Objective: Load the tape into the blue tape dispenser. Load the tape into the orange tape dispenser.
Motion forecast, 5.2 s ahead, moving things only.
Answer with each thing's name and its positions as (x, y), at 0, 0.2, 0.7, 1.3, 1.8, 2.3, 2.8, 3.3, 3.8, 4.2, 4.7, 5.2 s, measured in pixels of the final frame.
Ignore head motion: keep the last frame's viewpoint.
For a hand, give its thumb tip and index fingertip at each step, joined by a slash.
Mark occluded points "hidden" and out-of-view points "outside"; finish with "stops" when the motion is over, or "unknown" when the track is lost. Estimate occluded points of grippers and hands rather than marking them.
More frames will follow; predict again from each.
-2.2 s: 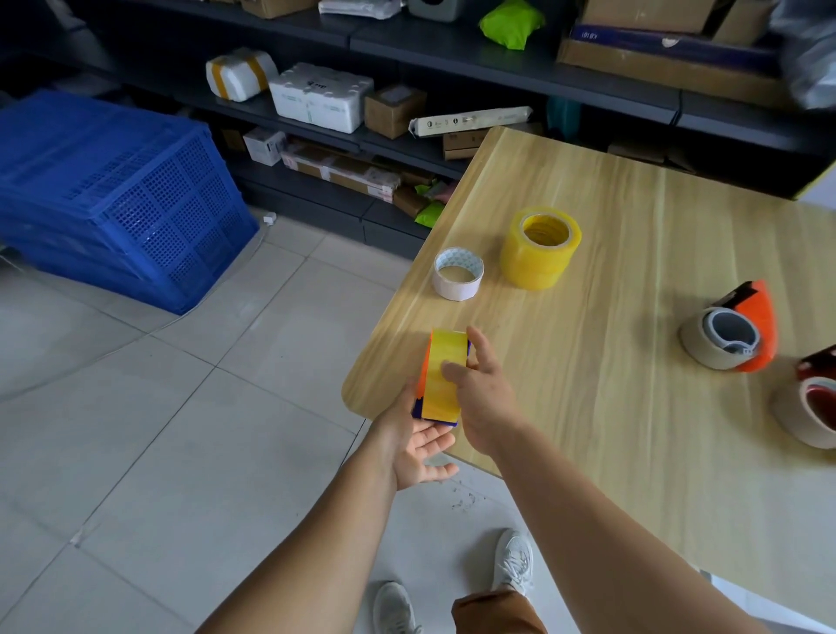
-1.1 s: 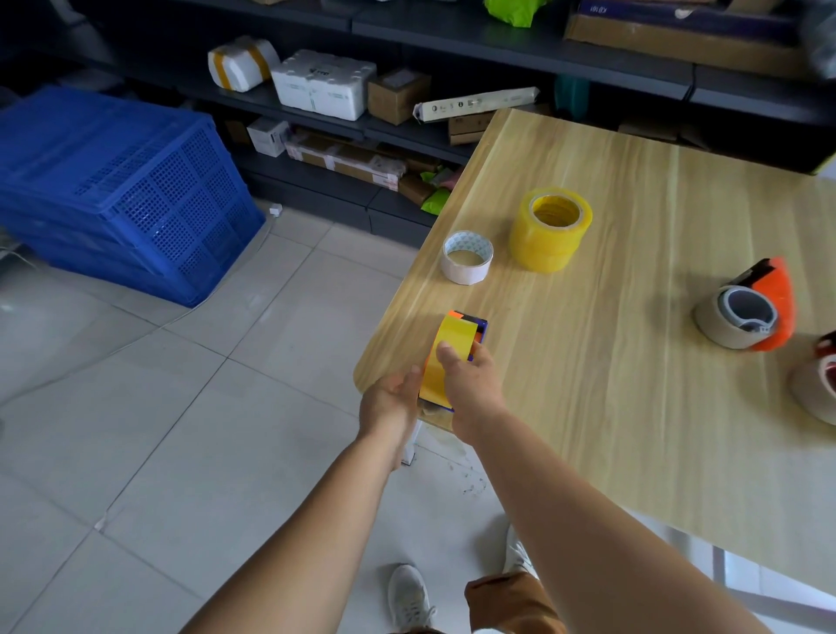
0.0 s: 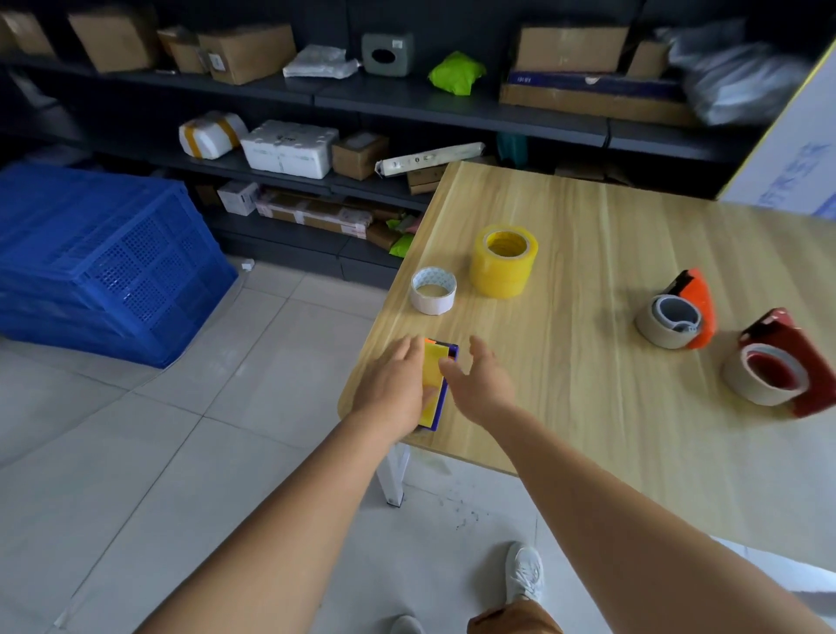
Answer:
orange tape dispenser: (684, 311) (684, 311) (684, 311) (684, 311) (660, 306) (657, 312) (655, 301) (653, 310) stops
thin tape roll with red core: (666, 323) (666, 323) (666, 323) (666, 323) (630, 322) (625, 320) (626, 304) (626, 306) (563, 295) (509, 302) (512, 308) (512, 308)
left hand: (434, 377)/(417, 327) (479, 361)/(477, 305) (621, 344)/(622, 300) (661, 332)/(659, 314) (651, 328)/(623, 290) (638, 328)/(615, 295) (640, 297)/(620, 275) (614, 299)/(607, 286) (544, 278)/(535, 279) (500, 296)/(487, 289) (498, 244)/(465, 239) (490, 259)/(473, 242)
right hand: (445, 356)/(468, 339) (491, 355)/(518, 314) (631, 338)/(653, 307) (692, 328)/(696, 287) (633, 336)/(640, 284) (625, 330)/(626, 289) (632, 321)/(632, 265) (634, 325)/(633, 267) (569, 316)/(571, 263) (514, 316)/(516, 292) (515, 252)/(535, 236) (529, 257)/(540, 248)

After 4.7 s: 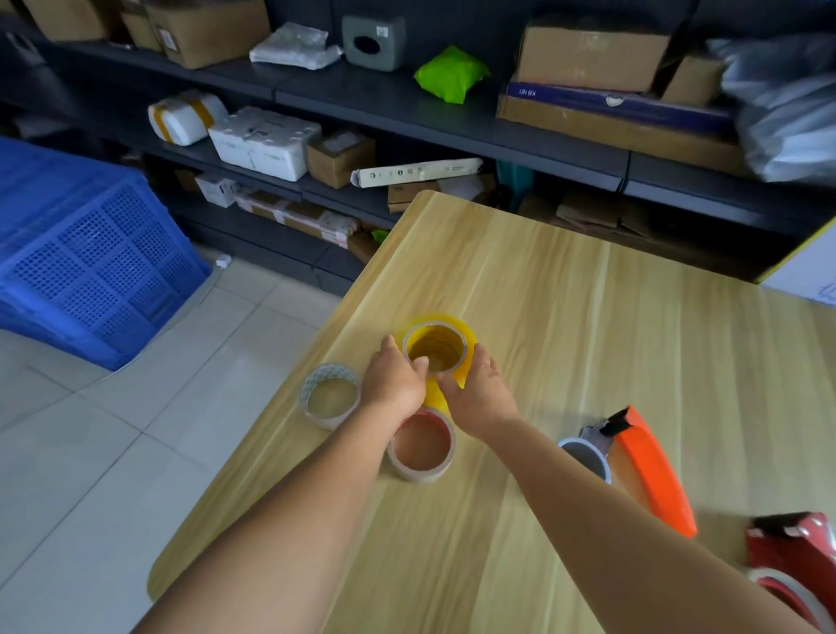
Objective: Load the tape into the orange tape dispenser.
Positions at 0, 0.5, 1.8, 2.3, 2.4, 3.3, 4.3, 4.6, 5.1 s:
orange tape dispenser: (627, 468) (627, 468) (627, 468) (627, 468) (627, 468) (627, 468) (627, 468) (627, 468) (605, 450)
yellow tape roll: (435, 350) (438, 365) (567, 422) (615, 464) (616, 473) (576, 464) (574, 458) (581, 460) (613, 467)
left hand: (421, 352)/(384, 331) (406, 373)/(391, 341) (568, 417)/(547, 371) (598, 418)/(585, 416) (569, 450)/(550, 410) (544, 441)/(515, 445) (542, 442)/(527, 463) (540, 439)/(535, 464) (623, 476)/(589, 451)
right hand: (441, 370)/(480, 339) (460, 378)/(481, 362) (606, 434)/(612, 381) (605, 479)/(641, 450) (621, 489)/(648, 435) (623, 465)/(624, 428) (561, 467)/(582, 425) (538, 480)/(562, 487) (592, 494)/(637, 448)

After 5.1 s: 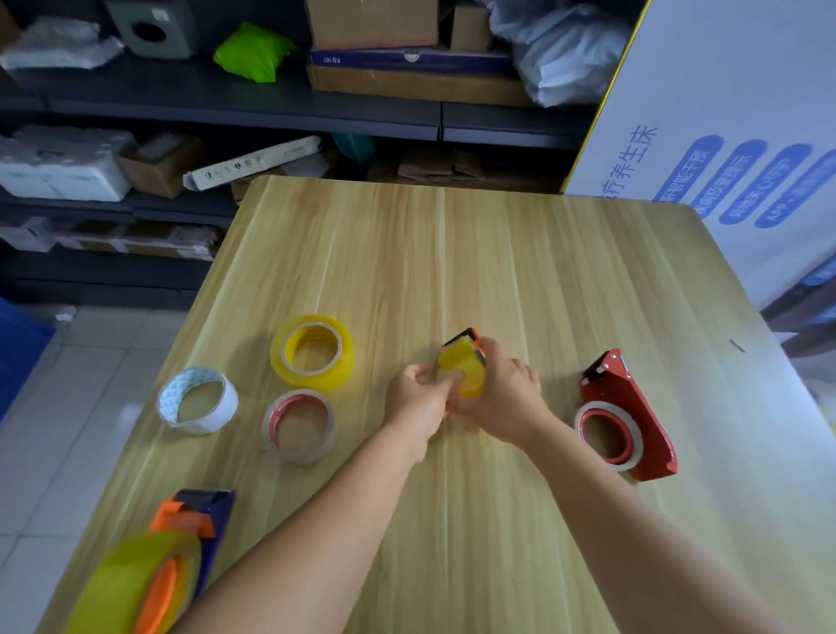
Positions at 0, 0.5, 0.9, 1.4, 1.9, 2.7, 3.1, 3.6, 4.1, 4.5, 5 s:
orange tape dispenser: (465, 359) (483, 441) (494, 469) (500, 447) (501, 416) (518, 406) (515, 392) (599, 420) (606, 402) (643, 406) (650, 441)
yellow tape roll: (461, 367) (482, 395) (471, 400) (463, 394) (462, 393) (468, 390) (463, 381) (490, 375) (497, 371) (493, 368) (503, 388)
left hand: (464, 370)/(440, 361) (468, 386)/(453, 375) (433, 357)/(433, 369) (441, 347)/(440, 355) (439, 320)/(434, 331) (437, 312)/(435, 323) (427, 302)/(429, 314) (461, 306)/(459, 316) (484, 228)/(491, 245) (505, 232)/(509, 248) (502, 223)/(507, 245)
right hand: (445, 393)/(475, 345) (469, 425)/(482, 373) (463, 433)/(472, 375) (445, 411)/(466, 369) (437, 407)/(466, 367) (439, 405)/(476, 381) (433, 404)/(481, 341) (451, 375)/(492, 323) (463, 368)/(501, 338) (459, 356)/(521, 296) (466, 364)/(501, 329)

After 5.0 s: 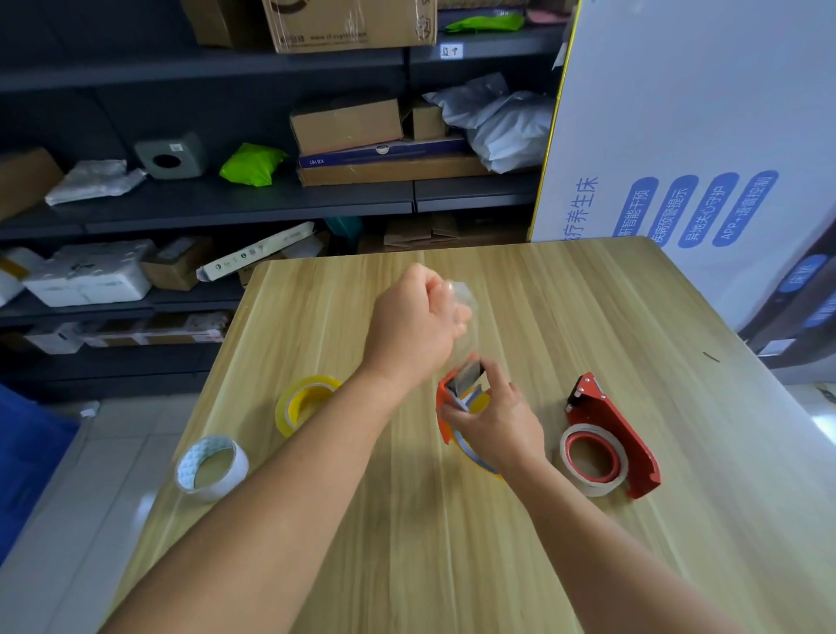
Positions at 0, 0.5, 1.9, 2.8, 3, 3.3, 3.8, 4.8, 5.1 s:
orange tape dispenser: (461, 403) (471, 419) (460, 407) (366, 474) (330, 533) (307, 600) (316, 610) (315, 622) (319, 621)
yellow tape roll: (479, 418) (489, 441) (472, 436) (394, 503) (354, 567) outside outside outside outside
left hand: (439, 279)/(448, 295) (406, 237)/(421, 248) (412, 438)/(429, 437) (409, 577)/(377, 525) outside/(358, 598) outside outside outside outside
right hand: (442, 401)/(471, 366) (453, 421)/(480, 379) (447, 364)/(474, 316) (361, 445)/(405, 397) (344, 510)/(372, 463) (312, 611)/(341, 532) (297, 630)/(344, 555) (285, 616)/(308, 598) (297, 613)/(303, 626)

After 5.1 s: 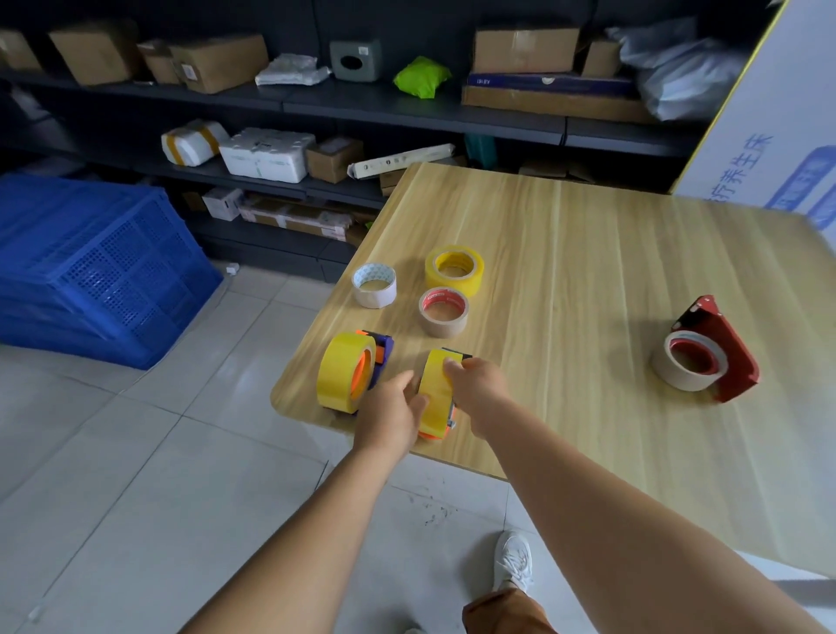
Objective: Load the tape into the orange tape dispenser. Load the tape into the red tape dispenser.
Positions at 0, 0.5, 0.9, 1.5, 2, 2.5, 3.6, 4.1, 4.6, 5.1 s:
orange tape dispenser: (441, 392) (463, 350) stops
red tape dispenser: (711, 349) (711, 349) (711, 349) (711, 349) (650, 320) (641, 332) stops
thin tape roll with white core: (688, 361) (688, 361) (688, 361) (688, 361) (629, 342) (598, 297) (525, 303) stops
yellow tape roll: (455, 271) (455, 271) (455, 271) (455, 271) (455, 271) (455, 271) (457, 260) (537, 227) (582, 252) (616, 279)
left hand: (423, 391)/(411, 367) (507, 371)/(506, 321) (624, 367)/(629, 325) (655, 369)/(637, 338) (634, 370)/(600, 313) (607, 329)/(571, 281) (470, 262)/(470, 260) (530, 248)/(531, 229) (565, 241)/(560, 220) (614, 252)/(574, 246)
right hand: (449, 358)/(446, 373) (522, 369)/(543, 334) (647, 357)/(663, 324) (680, 363)/(670, 321) (626, 363)/(627, 308) (606, 322)/(596, 270) (500, 271)/(501, 255) (541, 239)/(551, 217) (599, 250)/(598, 226) (624, 288)/(624, 265)

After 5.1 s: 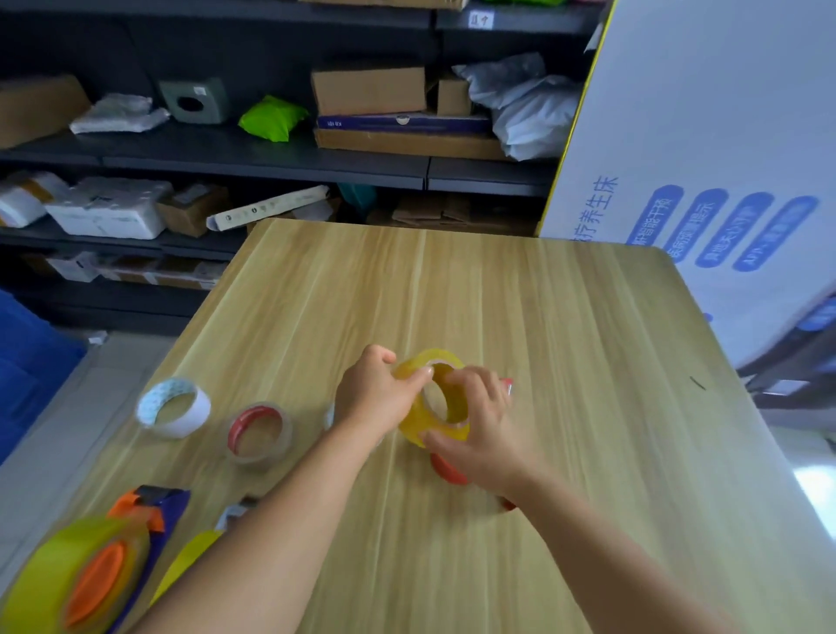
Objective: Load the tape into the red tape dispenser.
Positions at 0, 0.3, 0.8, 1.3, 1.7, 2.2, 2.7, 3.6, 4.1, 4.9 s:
red tape dispenser: (477, 457) (477, 457) (477, 457) (477, 457) (477, 457) (477, 457) (519, 451) (533, 478) stops
yellow tape roll: (435, 397) (454, 400) (453, 426) (454, 442) (458, 443) (477, 427) (525, 449) (535, 447) (525, 439) (527, 443)
left hand: (428, 366)/(391, 353) (424, 350)/(414, 387) (435, 426)/(407, 409) (439, 450)/(411, 430) (452, 451)/(416, 440) (439, 434)/(435, 445) (525, 450)/(520, 460) (516, 404)/(514, 418) (520, 412)/(518, 427) (520, 412)/(515, 420)
right hand: (425, 432)/(439, 384) (448, 430)/(461, 395) (473, 410)/(463, 412) (488, 426)/(489, 400) (474, 452)/(474, 420) (465, 461)/(463, 450) (516, 470)/(509, 450) (516, 465)/(544, 443) (508, 438)/(540, 430) (517, 450)/(543, 437)

